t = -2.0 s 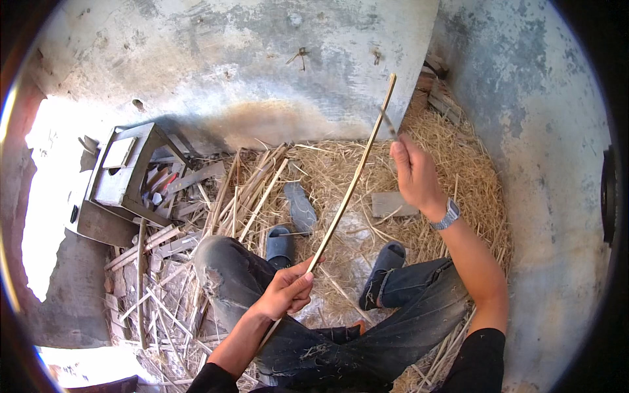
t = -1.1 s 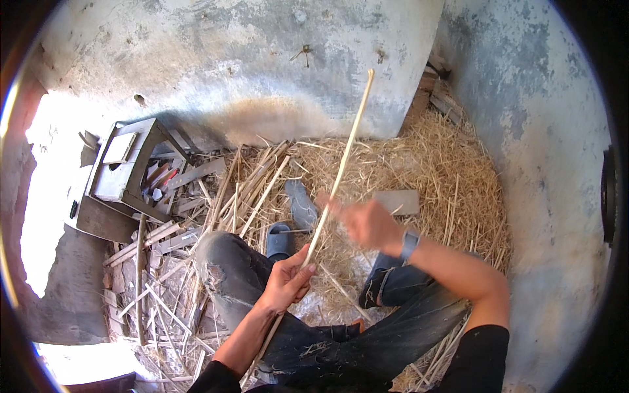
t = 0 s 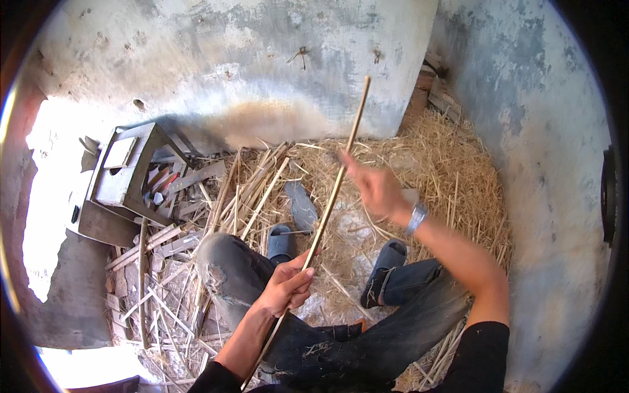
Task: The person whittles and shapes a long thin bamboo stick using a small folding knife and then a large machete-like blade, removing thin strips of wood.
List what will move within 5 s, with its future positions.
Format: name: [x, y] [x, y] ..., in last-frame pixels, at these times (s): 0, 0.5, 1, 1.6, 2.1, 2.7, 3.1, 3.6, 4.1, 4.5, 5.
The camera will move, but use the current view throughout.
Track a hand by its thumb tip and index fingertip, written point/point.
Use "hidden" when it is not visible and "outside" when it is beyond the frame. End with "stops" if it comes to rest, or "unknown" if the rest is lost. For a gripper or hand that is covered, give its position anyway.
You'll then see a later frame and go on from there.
long thin bamboo stick: [322, 224] [323, 226] [327, 222] [373, 198] [386, 190] [382, 241] [389, 234] [380, 233] [377, 229] stops
small knife with pink handle: [347, 166] [333, 205] [315, 232] [413, 110] [432, 99] [450, 199] [399, 238] [461, 186] [383, 241] [411, 224] [469, 179]
left hand: [311, 271]/[319, 251] [315, 268]/[321, 249] [320, 262]/[327, 243] [320, 288]/[335, 274] [305, 308]/[315, 290] [277, 299]/[282, 287] [283, 292]/[287, 282] [275, 288]/[280, 279] [275, 286]/[276, 276] [283, 288]/[283, 279] [282, 283]/[283, 274]
right hand: [350, 178]/[339, 156] [329, 242]/[309, 225] [329, 237]/[314, 212] [397, 116]/[404, 102] [423, 108]/[426, 91] [451, 210]/[456, 186] [419, 241]/[412, 237] [456, 203]/[452, 202] [393, 253]/[386, 249] [414, 236]/[407, 213] [462, 192]/[457, 184]

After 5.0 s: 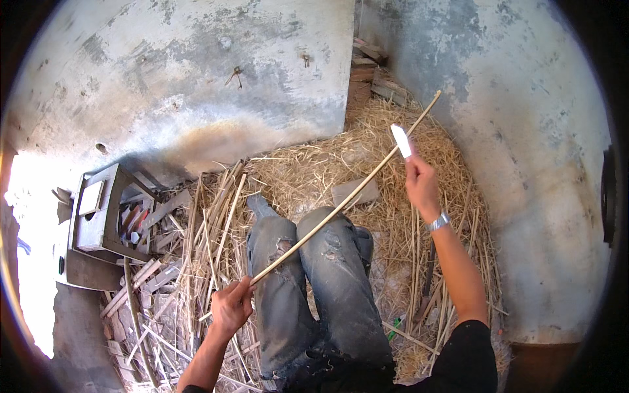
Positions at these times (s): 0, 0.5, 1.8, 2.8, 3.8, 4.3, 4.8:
long thin bamboo stick: [329, 217] [334, 212] [336, 201] [345, 202] [344, 183] [345, 185] [346, 174]
small knife with pink handle: [406, 150] [380, 165] [372, 165] [386, 165] [311, 237] [352, 168] [328, 217]
left hand: [252, 288]/[250, 279] [269, 280]/[267, 272] [300, 248]/[299, 246] [305, 254]/[302, 246] [309, 254]/[305, 243] stops
right hand: [401, 164]/[395, 158] [388, 186]/[379, 178] [365, 202]/[360, 200] [388, 178]/[383, 167] [345, 228]/[333, 224] [354, 200]/[341, 177] [345, 218]/[326, 198]

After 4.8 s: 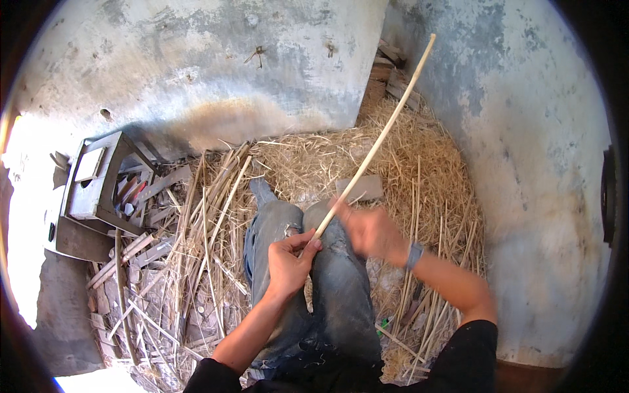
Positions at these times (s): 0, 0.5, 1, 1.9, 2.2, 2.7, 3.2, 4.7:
long thin bamboo stick: [364, 168] [365, 167] [365, 167] [360, 169] [364, 170] [359, 169] [358, 168] [366, 183]
small knife with pink handle: [341, 208] [362, 181] [347, 187] [349, 190] [320, 225] [342, 203] [356, 185] [372, 181]
left hand: [318, 242]/[316, 235] [318, 244]/[314, 240] [321, 244]/[315, 240] [318, 246]/[313, 240] [319, 245]/[316, 238] [317, 245]/[316, 241] [316, 247]/[314, 242] [296, 280]/[292, 272]
right hand: [358, 211]/[342, 188] [362, 205]/[347, 183] [362, 201]/[348, 177] [359, 206]/[344, 179] [348, 226]/[326, 205] [352, 212]/[337, 186] [362, 201]/[345, 180] [353, 206]/[377, 161]

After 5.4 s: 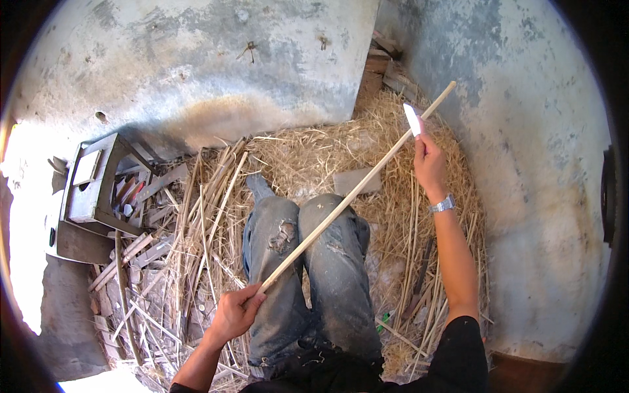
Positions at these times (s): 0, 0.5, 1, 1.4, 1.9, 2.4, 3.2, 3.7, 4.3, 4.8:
long thin bamboo stick: [352, 196] [348, 196] [354, 197] [337, 207] [341, 199] [340, 200] [339, 197] [336, 201] [331, 196] [349, 206]
small knife with pink handle: [416, 128] [363, 170] [388, 152] [410, 140] [389, 165] [397, 142] [363, 169] [404, 147] [355, 171] [395, 158]
left hand: [263, 297]/[261, 287] [267, 292]/[266, 283] [264, 290]/[265, 280] [239, 296]/[240, 287] [254, 296]/[253, 286] [246, 295]/[246, 283] [250, 290]/[249, 279] [247, 291]/[247, 280] [248, 285]/[248, 272] [267, 284]/[267, 271]
right hand: [416, 140]/[418, 120] [372, 191]/[365, 171] [394, 171]/[388, 154] [411, 149]/[414, 129] [386, 183]/[383, 162] [402, 154]/[400, 137] [368, 191]/[365, 169] [409, 150]/[406, 164] [356, 183]/[358, 196] [401, 165]/[399, 180]

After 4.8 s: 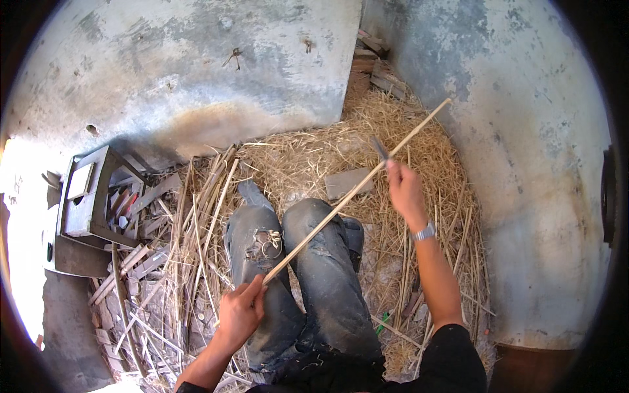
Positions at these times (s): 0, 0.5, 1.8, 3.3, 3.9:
long thin bamboo stick: [339, 207] [325, 214] [338, 198] [341, 198] [322, 145]
small knife with pink handle: [384, 156] [328, 216] [321, 234] [318, 232] [335, 188]
left hand: [262, 290]/[261, 277] [264, 293]/[264, 277] [290, 268]/[288, 259] [301, 258]/[298, 251] [285, 270]/[292, 261]
right hand: [390, 163]/[389, 178] [333, 214]/[336, 223] [332, 233]/[337, 241] [339, 220]/[345, 227] [310, 204]/[325, 197]

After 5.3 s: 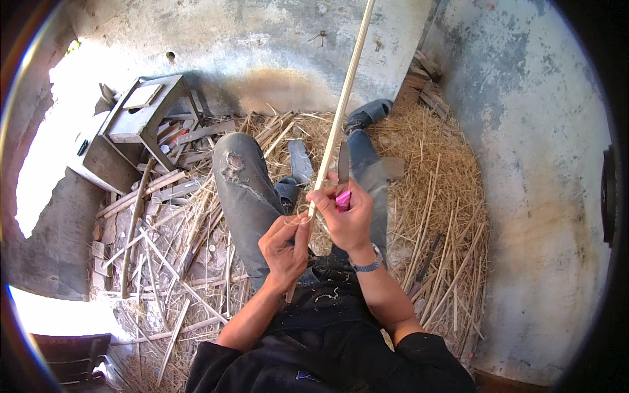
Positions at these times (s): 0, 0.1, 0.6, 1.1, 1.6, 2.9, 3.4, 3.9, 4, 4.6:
long thin bamboo stick: [334, 133] [343, 134] [406, 115] [247, 177] [335, 219] [335, 195] [334, 191] [326, 194] stops
small knife with pink handle: [343, 180] [346, 181] [410, 169] [388, 219] [395, 178] [376, 166] [350, 183] [343, 187] [372, 160] [342, 194]
left hand: [304, 219]/[306, 218] [286, 221]/[291, 219] [186, 246]/[180, 241] [280, 210]/[249, 184] [281, 243]/[279, 236] [279, 240]/[279, 250] stops
right hand: [317, 193]/[323, 177] [325, 190]/[332, 172] [393, 170]/[392, 168] [371, 215]/[373, 208] [391, 198]/[400, 182] [371, 176]/[371, 187] [355, 182]/[358, 194] [350, 184]/[355, 196] [366, 170]/[367, 183] [348, 192]/[354, 206]

